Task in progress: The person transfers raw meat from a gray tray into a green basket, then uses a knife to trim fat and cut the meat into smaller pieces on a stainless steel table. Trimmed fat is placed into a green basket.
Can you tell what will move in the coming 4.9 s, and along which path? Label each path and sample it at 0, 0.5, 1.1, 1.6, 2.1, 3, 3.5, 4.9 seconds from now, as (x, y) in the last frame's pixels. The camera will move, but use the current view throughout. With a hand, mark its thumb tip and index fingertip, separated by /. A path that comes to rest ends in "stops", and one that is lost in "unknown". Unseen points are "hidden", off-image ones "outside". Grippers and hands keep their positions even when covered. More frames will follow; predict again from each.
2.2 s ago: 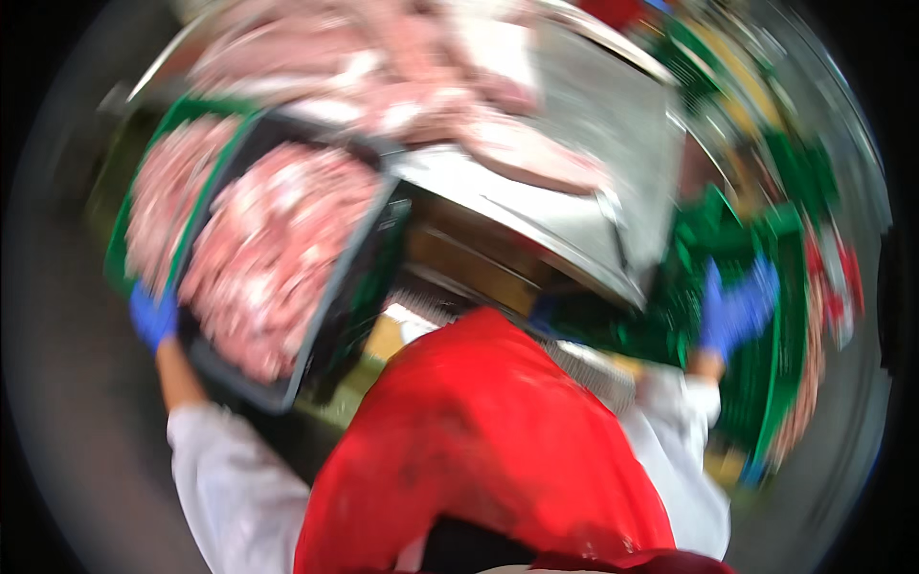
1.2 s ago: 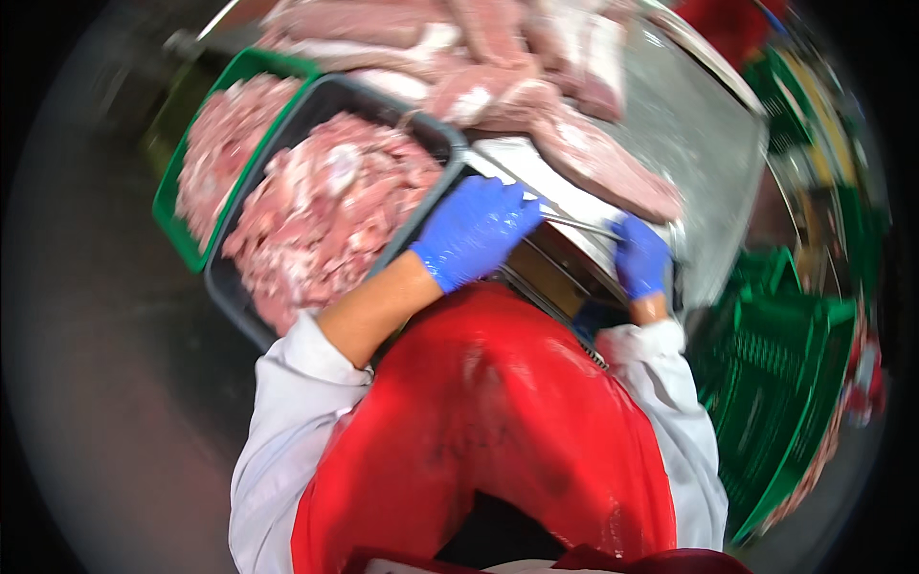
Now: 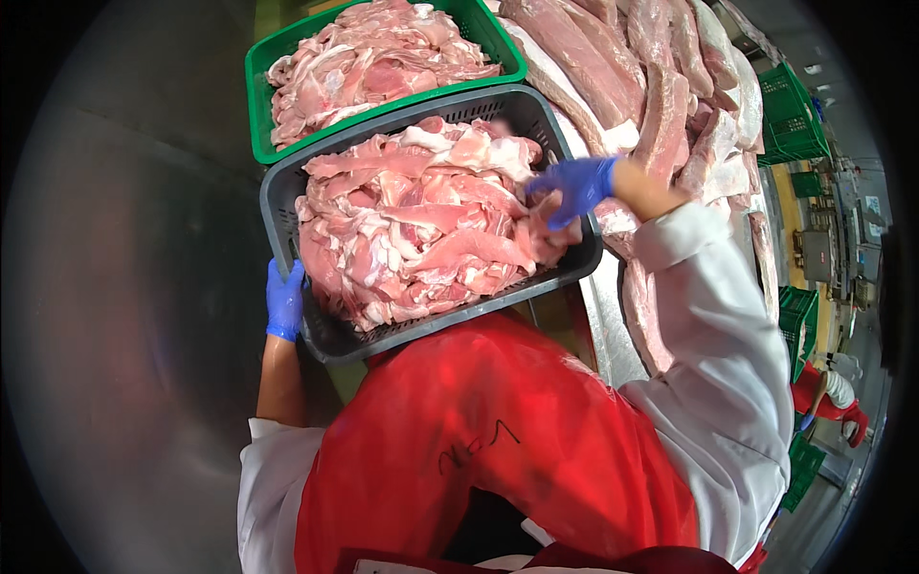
gray crate of meat trimmings: (424, 218) (416, 227) (391, 227) (400, 218) (409, 305) (418, 210) (384, 75) (365, 91)
left hand: (299, 262)/(291, 251) (289, 263)/(297, 262) (259, 253)/(263, 265) (362, 218)/(372, 228) (278, 310)/(293, 313) (203, 269)/(203, 287) (195, 64)/(198, 69) (256, 98)/(235, 47)
right hand: (555, 225)/(535, 200) (543, 188)/(551, 186) (524, 189)/(526, 192) (505, 179)/(504, 184) (532, 282)/(530, 273) (648, 185)/(650, 188) outside outside

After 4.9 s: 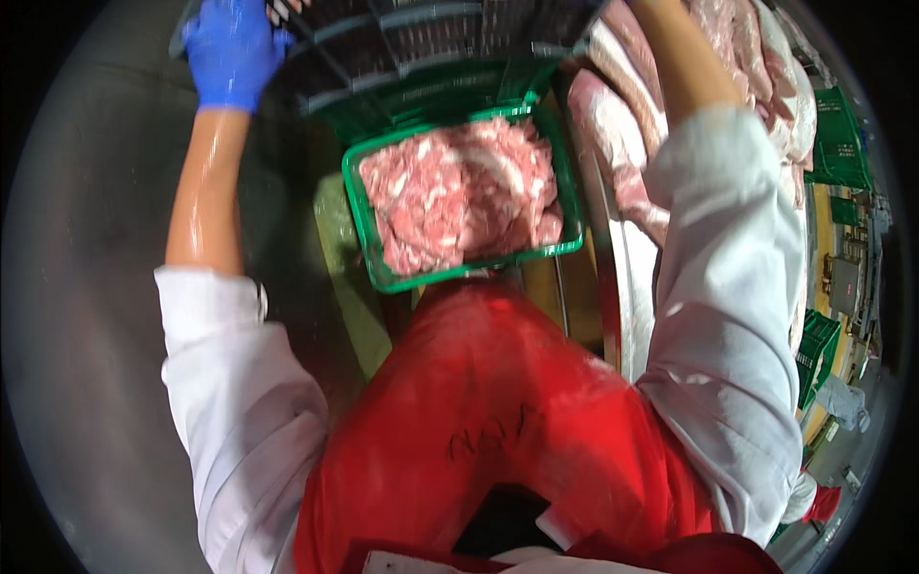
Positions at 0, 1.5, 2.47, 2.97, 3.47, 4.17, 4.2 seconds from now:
gray crate of meat trimmings: (409, 36) outside stops
green perforated basket: hidden (692, 533) (433, 208) (427, 143) (455, 135) (450, 120) (450, 120)
left hand: (288, 35)/outside (612, 209)/(635, 152) (311, 310)/(304, 284) (299, 187)/(299, 175) (441, 213)/(413, 158) (550, 429)/(575, 409) (546, 436)/(569, 415)
right hand: outside outside (501, 343)/(513, 337) (503, 263)/(514, 253) (560, 403)/(579, 389) (653, 543)/(657, 540) (658, 540)/(663, 537)

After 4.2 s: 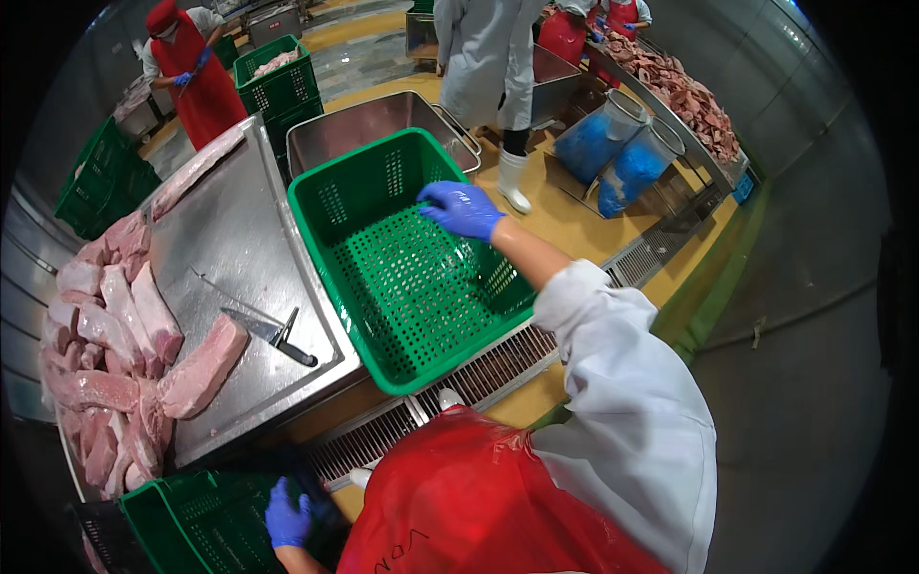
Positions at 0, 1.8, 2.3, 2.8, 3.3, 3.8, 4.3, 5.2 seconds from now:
left hand: (304, 499)/(281, 480) (481, 562)/outside (490, 561)/outside (486, 558)/outside (376, 507)/(342, 506) (302, 400)/(278, 403) (512, 400)/(500, 417) (293, 548)/(284, 543)

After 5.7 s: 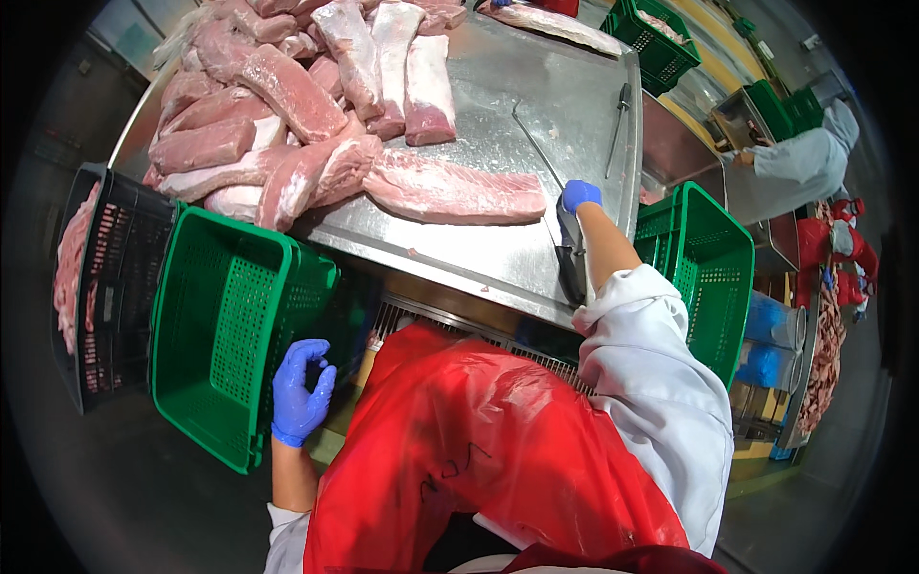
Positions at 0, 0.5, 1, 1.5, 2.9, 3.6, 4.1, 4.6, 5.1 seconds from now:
thin metal hook with T-handle: (549, 168) (344, 202) (100, 310) (106, 253) hidden hidden hidden hidden hidden
large black-handled knife: (561, 247) (561, 247) (571, 256) (580, 264) (633, 313) (583, 244) (554, 313) (578, 187) (588, 210)
black-handled honing steel: (617, 125) (617, 125) (617, 125) (617, 125) (579, 133) (528, 193) (535, 252) (542, 276) (538, 151)
left hand: (329, 372)/(323, 349) (279, 284)/(260, 247) (82, 406)/(80, 408) (61, 338)/(51, 338) (577, 187)/(605, 173) (482, 191)/(487, 186) (489, 282)/(475, 292) (489, 299)/(477, 308) (468, 216)/(473, 222)
right hand: (565, 195)/(569, 192) (515, 173)/(519, 176) (407, 265)/(388, 223) (561, 280)/(574, 265) (564, 349)/(583, 345) (564, 274)/(587, 260) (557, 364)/(573, 321) (559, 221)/(582, 198) (580, 255)/(584, 225)

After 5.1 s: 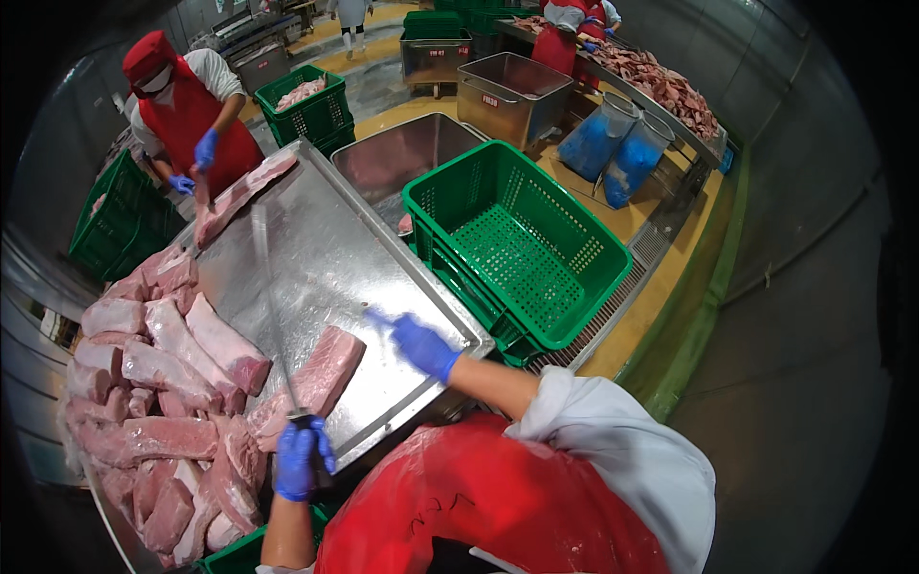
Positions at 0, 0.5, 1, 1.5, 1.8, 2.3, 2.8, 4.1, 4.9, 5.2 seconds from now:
green perforated basket: (517, 244) (517, 244) (517, 244) (517, 244) (510, 254) (494, 264) (477, 270) (500, 275) (515, 267) (512, 269)
large black-handled knife: (366, 313) (287, 274) (362, 320) (597, 116) (633, 228) (603, 245) (597, 235) (611, 253) (610, 237) (606, 226)
black-handled honing steel: (281, 352) (280, 335) (297, 289) (277, 266) (292, 268) stops
left hand: (302, 428)/(311, 424) (248, 421)/(246, 413) (280, 354)/(278, 352) (301, 283)/(295, 285) (393, 284)/(382, 247) (454, 250)/(453, 233) (436, 263)/(433, 241) (454, 276)/(465, 257) (463, 274)/(468, 253) (465, 282)/(470, 257)
right hand: (395, 345)/(372, 329) (343, 327)/(342, 319) (383, 338)/(386, 351) (588, 68)/(584, 78) (627, 239)/(622, 243) (606, 251)/(598, 255) (598, 252)/(594, 261) (613, 245)/(607, 246) (610, 245)/(607, 256) (609, 240)/(604, 247)

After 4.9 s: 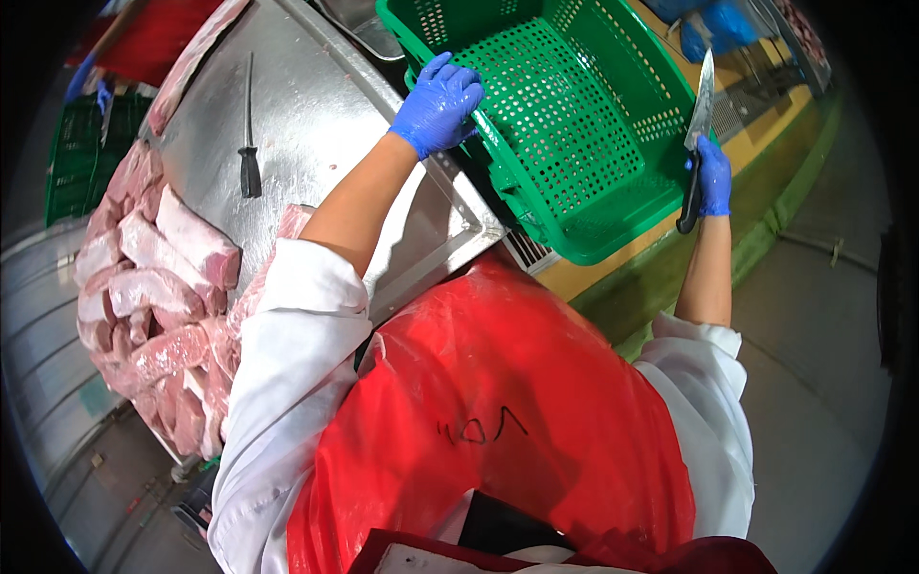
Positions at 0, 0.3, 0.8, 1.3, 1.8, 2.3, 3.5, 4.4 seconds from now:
green perforated basket: (553, 115) (548, 116) (556, 83) (545, 89) stops
large black-handled knife: (699, 122) (696, 104) (716, 110) (674, 58) (498, 153) (513, 186) (288, 157) (300, 221)
black-handled honing steel: (248, 132) (248, 132) (248, 132) (248, 132) (244, 128) (264, 56) (333, 70) (333, 70)
long pork loin: (276, 258) (276, 258) (276, 280) (312, 228) (365, 168) stops
left hand: (469, 126)/(477, 99) (471, 140)/(479, 105) (308, 284)/(267, 254) (299, 240)/(276, 215) (263, 162)/(246, 158) (287, 72)/(284, 70) (256, 189)/(235, 165) (264, 178)/(238, 159)
right hand: (697, 133)/(687, 145) (696, 125)/(686, 129) (713, 132)/(701, 132) (672, 115)/(651, 123) (506, 209)/(499, 215) (514, 247)/(510, 247) (294, 181)/(297, 152) (302, 229)/(292, 197)

